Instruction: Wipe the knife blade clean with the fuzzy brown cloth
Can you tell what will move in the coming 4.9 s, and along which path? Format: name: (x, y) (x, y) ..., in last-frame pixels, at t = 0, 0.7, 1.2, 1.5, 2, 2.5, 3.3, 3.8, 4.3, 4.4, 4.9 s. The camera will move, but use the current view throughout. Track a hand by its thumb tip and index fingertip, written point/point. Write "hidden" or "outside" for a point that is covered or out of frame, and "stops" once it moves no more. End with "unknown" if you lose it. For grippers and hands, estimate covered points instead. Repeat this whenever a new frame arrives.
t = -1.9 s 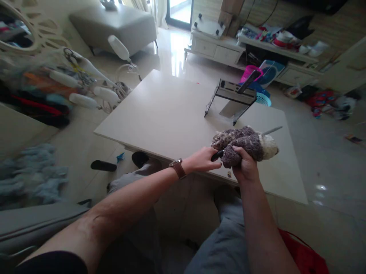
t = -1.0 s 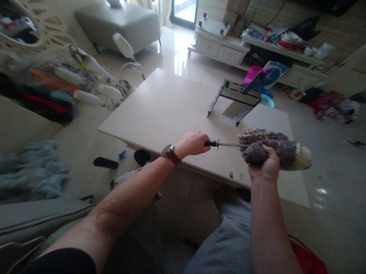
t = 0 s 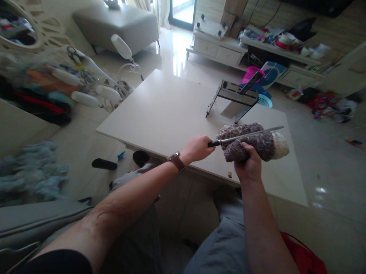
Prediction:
fuzzy brown and cream cloth: (253, 144) (246, 144) (250, 144) (268, 145) (280, 148) (240, 143) (269, 146) (250, 141) (264, 144) (267, 145) (243, 143)
black-handled thin knife (honing steel): (243, 136) (248, 142) (249, 144) (241, 144) (240, 141) (244, 142) (242, 147) (252, 137) (253, 143) (249, 146) (246, 141)
left hand: (213, 147)/(210, 150) (219, 156)/(214, 156) (214, 150)/(212, 153) (210, 148)/(208, 151) (207, 145)/(206, 149) (214, 154)/(214, 153) (214, 153)/(212, 156) (225, 163)/(216, 161) (222, 157)/(216, 160) (219, 154)/(216, 157) (217, 154)/(214, 154)
right hand: (241, 143)/(245, 140) (233, 145)/(236, 143) (236, 144)/(243, 141) (255, 144)/(260, 140) (271, 144)/(274, 141) (228, 144)/(233, 142) (255, 143)/(261, 141) (235, 145)/(242, 140) unknown

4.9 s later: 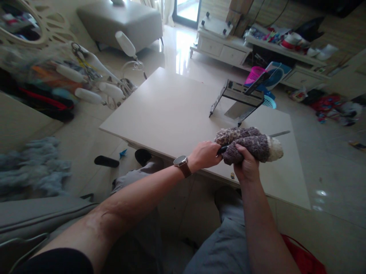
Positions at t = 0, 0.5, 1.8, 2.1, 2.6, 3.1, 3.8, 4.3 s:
fuzzy brown and cream cloth: (249, 145) (249, 146) (258, 144) (274, 145) (251, 145) (255, 144) (284, 149) (274, 146)
black-handled thin knife (honing steel): (250, 143) (250, 144) (261, 140) (260, 145) (252, 142) (257, 142) (253, 149) (249, 148)
left hand: (221, 155)/(218, 155) (221, 157)/(218, 157) (231, 162)/(221, 162) (229, 160)/(220, 162) (222, 155)/(219, 156) (222, 156)/(219, 157) (220, 156)/(218, 158) (219, 155)/(217, 157)
right hand: (235, 144)/(242, 142) (236, 146)/(242, 143) (239, 146)/(249, 142) (254, 145)/(270, 142) (239, 146)/(245, 143) (237, 146)/(248, 142) (271, 147)/(281, 144) (266, 145)/(268, 141)

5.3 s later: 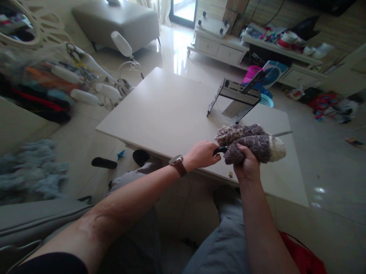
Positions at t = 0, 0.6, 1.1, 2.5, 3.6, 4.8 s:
fuzzy brown and cream cloth: (249, 143) (269, 145) (272, 146) (268, 143) (298, 152) (242, 140)
black-handled thin knife (honing steel): (250, 142) (246, 147) (245, 147) (239, 133) (230, 135) (245, 137)
left hand: (218, 155)/(215, 157) (217, 156)/(215, 158) (216, 155)/(213, 158) (216, 149)/(206, 151) (208, 145)/(200, 148) (222, 155)/(216, 157)
right hand: (236, 143)/(244, 141) (257, 143)/(263, 141) (263, 143)/(266, 141) (257, 141)/(260, 138) (291, 146)/(294, 143) (231, 142)/(237, 138)

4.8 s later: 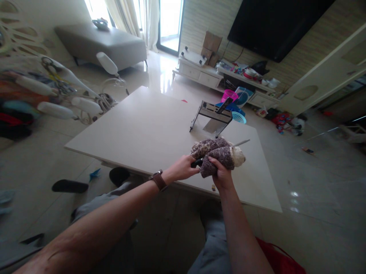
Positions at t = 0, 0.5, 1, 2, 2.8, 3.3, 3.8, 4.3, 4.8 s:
fuzzy brown and cream cloth: (218, 155) (218, 155) (218, 155) (218, 155) (220, 156) (240, 159) (247, 162) (235, 159) (222, 155)
black-handled thin knife (honing steel): (220, 152) (219, 152) (219, 153) (218, 153) (219, 156) (215, 161) (215, 161) (214, 162) (221, 155)
left hand: (202, 169)/(197, 172) (201, 169)/(194, 172) (201, 170)/(194, 172) (199, 170)/(194, 172) (197, 169)/(194, 171) (194, 169)/(192, 172) (191, 166)/(190, 169) (192, 169)/(190, 172) (198, 170)/(194, 172)
right hand: (208, 157)/(214, 153) (209, 157)/(214, 154) (209, 157)/(214, 154) (209, 157)/(213, 154) (212, 156)/(216, 154) (232, 156)/(238, 154) (239, 158)/(244, 157) unknown

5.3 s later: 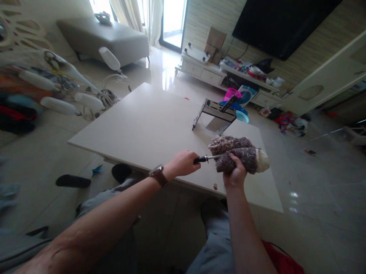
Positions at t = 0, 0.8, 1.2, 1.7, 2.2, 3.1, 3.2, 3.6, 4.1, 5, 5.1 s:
fuzzy brown and cream cloth: (238, 154) (226, 152) (221, 154) stops
left hand: (198, 164)/(195, 167) (199, 166)/(194, 169) (204, 169)/(196, 172) (204, 171)/(196, 173) stops
right hand: (230, 154)/(236, 151) (221, 153)/(224, 151) (215, 154)/(218, 152) stops

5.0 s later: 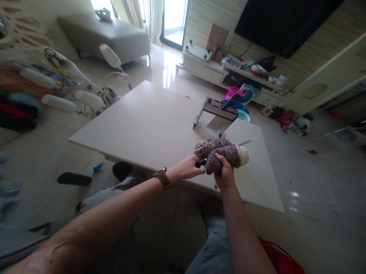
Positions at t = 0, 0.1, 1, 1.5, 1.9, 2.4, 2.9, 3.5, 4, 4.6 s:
fuzzy brown and cream cloth: (221, 154) (221, 154) (225, 154) (244, 155) (250, 158) (250, 157) (242, 156) (221, 154) (219, 152) (223, 153)
black-handled thin knife (honing steel): (222, 153) (222, 153) (220, 153) (216, 156) (216, 157) (216, 157) (217, 157) (220, 153) (220, 148) (223, 151)
left hand: (206, 171)/(199, 173) (206, 172)/(199, 173) (199, 166)/(194, 168) (194, 162)/(191, 166) (193, 161)/(191, 165) (193, 161)/(190, 166) (195, 164)/(193, 167) (199, 165)/(196, 166) (202, 162)/(196, 167) (197, 164)/(198, 165)
right hand: (216, 153)/(219, 151) (216, 154)/(219, 151) (219, 152)/(223, 150) (238, 153)/(241, 151) (244, 154)/(247, 152) (244, 154)/(246, 151) (236, 153)/(238, 150) (215, 153)/(218, 151) (212, 155)/(214, 151) (215, 153)/(220, 151)

